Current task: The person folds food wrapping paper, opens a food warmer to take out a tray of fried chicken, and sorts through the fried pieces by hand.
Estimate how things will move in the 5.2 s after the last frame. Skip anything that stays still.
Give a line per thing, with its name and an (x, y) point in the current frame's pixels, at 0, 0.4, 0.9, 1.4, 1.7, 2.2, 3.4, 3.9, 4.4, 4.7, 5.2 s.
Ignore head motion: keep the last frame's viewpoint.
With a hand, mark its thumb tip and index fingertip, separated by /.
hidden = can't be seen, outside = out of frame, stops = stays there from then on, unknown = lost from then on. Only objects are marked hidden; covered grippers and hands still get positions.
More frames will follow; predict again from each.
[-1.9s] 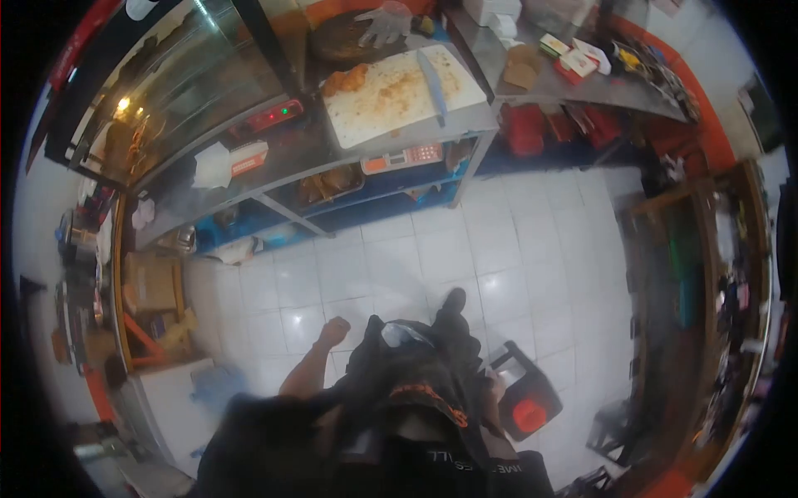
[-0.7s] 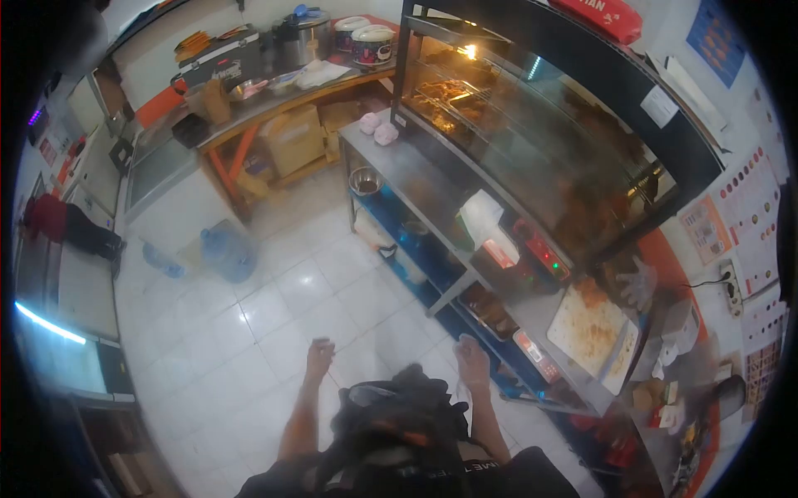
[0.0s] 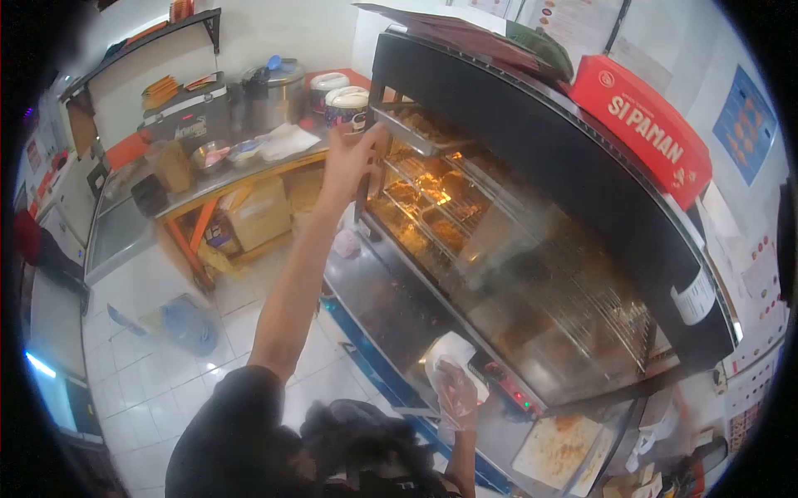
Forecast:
metal tray of fried chicken: (421, 128) (418, 129) (406, 130) (382, 141) (370, 148) (327, 214) (344, 262) (347, 264) stops
takeaway box lined with white paper: (456, 367) (450, 351) (417, 314) stops
left hand: (379, 130)/(361, 128) (401, 124)/(393, 129) (387, 138)/(379, 139) (364, 167)/(356, 163) (343, 177)/(335, 171) (287, 243)/(283, 221) (299, 281)/(299, 256) stops
right hand: (439, 379)/(443, 368) (430, 354)/(436, 343) (404, 275)/(414, 261) (384, 153)/(398, 127) (359, 148)/(369, 131) (360, 177)/(367, 165) (380, 226)/(389, 231) (365, 251)/(364, 241) (367, 267)/(366, 261) (329, 263)/(329, 252) (346, 263)/(344, 256)

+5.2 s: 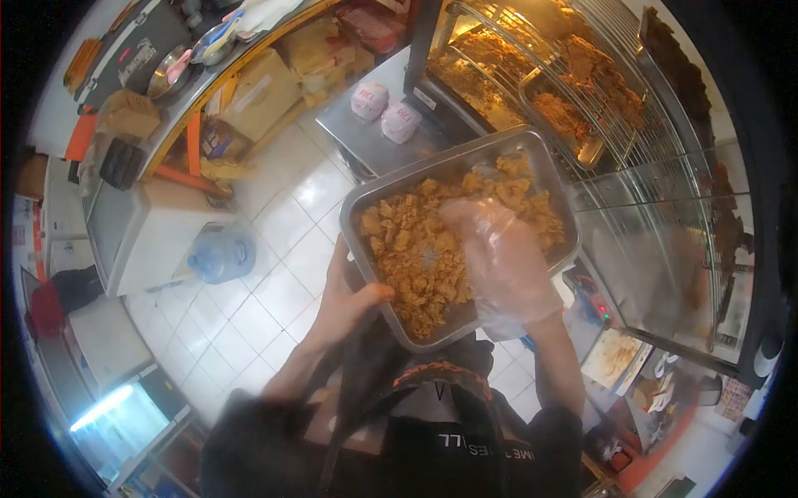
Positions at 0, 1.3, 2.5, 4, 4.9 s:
metal tray of fried chicken: (455, 234) (459, 238) (466, 244) (453, 252) (448, 234)
handful of fried chicken pieces: hidden (509, 215) (554, 234) (543, 230) (599, 229)
right hand: (463, 240)/(454, 220) (522, 210)/(518, 207) (585, 217)/(560, 218) (520, 228)/(527, 217) (581, 209)/(582, 202)

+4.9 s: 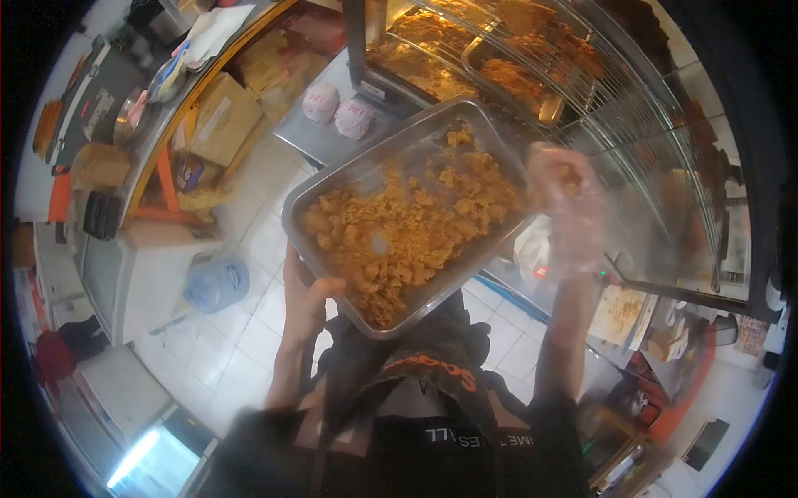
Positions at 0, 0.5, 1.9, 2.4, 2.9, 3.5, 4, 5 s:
metal tray of fried chicken: (405, 218) (393, 199) (362, 146) (368, 155) (377, 156) stops
left hand: (341, 282)/(318, 222) (312, 272)/(291, 221) (256, 228)/(256, 202) (269, 229)/(269, 198) (276, 228)/(274, 193) (282, 231)/(277, 193) (282, 228)/(277, 192) (297, 232)/(291, 198)
right hand: (538, 164)/(540, 157) (564, 177)/(577, 154) (544, 268)/(506, 261) (556, 274)/(533, 258) (549, 267)/(539, 262) (532, 272)/(539, 259) (543, 272)/(538, 265) (504, 296)/(535, 276)

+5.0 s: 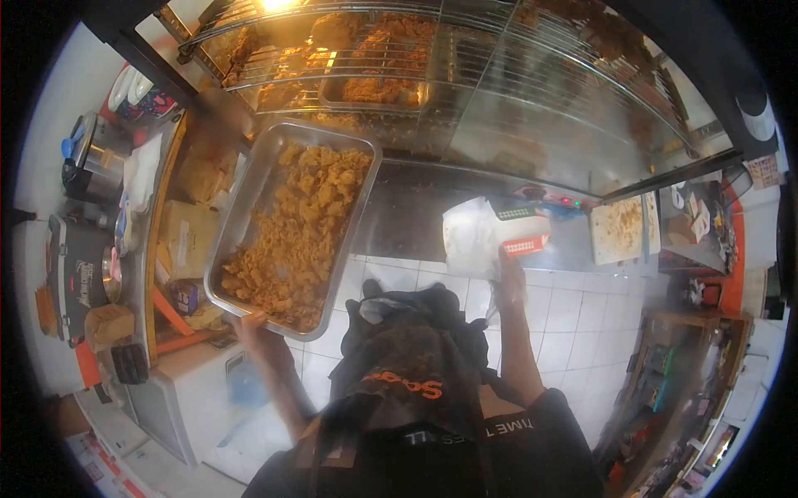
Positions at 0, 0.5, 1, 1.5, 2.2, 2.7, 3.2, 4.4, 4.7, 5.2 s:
metal tray of fried chicken: (294, 229) (310, 238) (392, 314) (443, 388) (464, 375) (501, 343) (510, 338) stops
takeaway box lined with white paper: (499, 234) (498, 261) (549, 299) (546, 344) (571, 273) (576, 224) stops
left hand: (256, 317)/(246, 291) (273, 321)/(274, 299) (391, 396)/(376, 374) (449, 447)/(428, 434) (482, 423)/(474, 419) (514, 399)/(507, 390) (515, 390)/(509, 385) (523, 383)/(511, 376) (515, 392)/(504, 386) (519, 386)/(508, 380)
right hand: (484, 278)/(504, 244) (500, 281)/(504, 266) (555, 307)/(547, 299) (554, 343)/(548, 337) (582, 278)/(579, 277) (585, 238)/(589, 228) (592, 266)/(594, 255) (584, 268)/(584, 257) (589, 254)/(593, 242) (583, 237)/(585, 229)

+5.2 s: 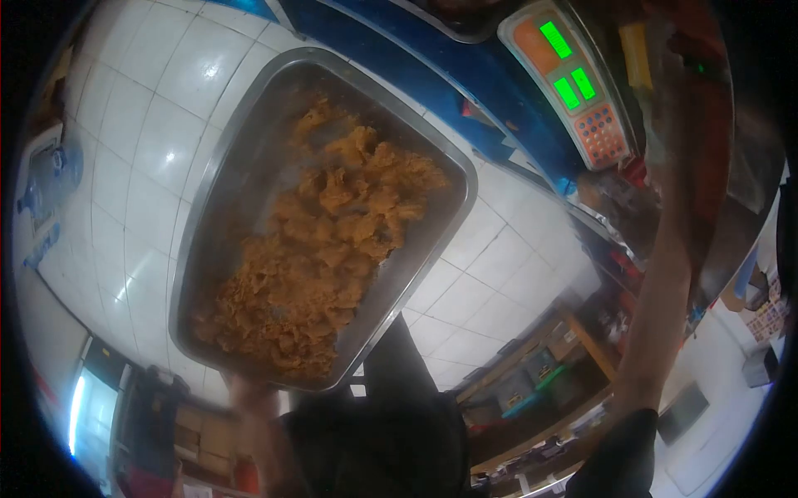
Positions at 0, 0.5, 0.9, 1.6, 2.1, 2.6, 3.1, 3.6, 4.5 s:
metal tray of fried chicken: (314, 224) (324, 218) (325, 221) (331, 216) (331, 221) (333, 218) (330, 216) (337, 219) (326, 218)
takeaway box lined with white paper: (651, 57) (653, 74) (660, 74) (651, 64) stops
handful of fried chicken pieces: hidden hidden hidden hidden (416, 200) (405, 196) (416, 220) (395, 258) (418, 203)
left hand: (252, 373)/(237, 337) (257, 366)/(238, 338) (261, 369)/(233, 320) (268, 344)/(241, 303) (273, 354)/(244, 298) (271, 351)/(243, 298) (268, 351)/(241, 296) (269, 353)/(243, 299) (264, 348)/(235, 290)
right hand: (645, 88)/(656, 77) (648, 114)/(658, 97) (651, 115)/(663, 100) (414, 258)/(400, 212) (419, 241)/(400, 223) (393, 225)/(394, 193) (381, 230)/(384, 207) (371, 274)/(365, 251) (399, 222)/(395, 190)

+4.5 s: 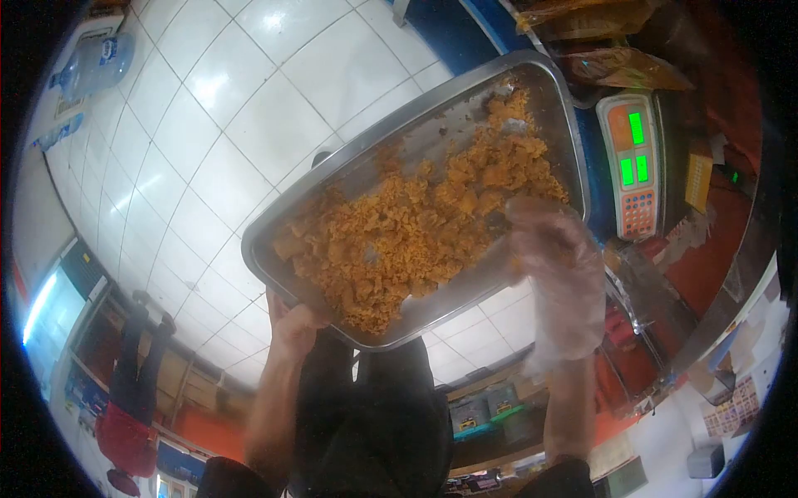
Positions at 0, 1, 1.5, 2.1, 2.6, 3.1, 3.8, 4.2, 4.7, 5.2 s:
metal tray of fried chicken: (421, 208) (416, 211) (424, 217) (432, 225) (429, 220) (413, 206) (409, 217) (409, 213) stops
takeaway box lined with white paper: (704, 182) (704, 182) (704, 182) (704, 182) (704, 182) (704, 182) (701, 182) (688, 175) stops
handful of fried chicken pieces: (539, 230) (559, 229) (566, 209) (507, 202) (543, 251) hidden hidden hidden hidden hidden
left hand: (320, 312)/(297, 245) (311, 309)/(288, 249) (318, 313)/(293, 250) (329, 314)/(312, 252) (328, 306)/(309, 244) (307, 293)/(289, 243) (310, 300)/(290, 248) (305, 296)/(280, 248) (300, 297)/(274, 248) (309, 297)/(287, 244)
right hand: (519, 239)/(522, 213) (582, 220)/(564, 196) (550, 185)/(556, 165) (497, 225)/(503, 188) (545, 232)/(544, 207) (715, 254)/(714, 226) (709, 181)/(717, 177) (705, 173)/(713, 172) (699, 173)/(708, 170) (704, 193)/(716, 182)

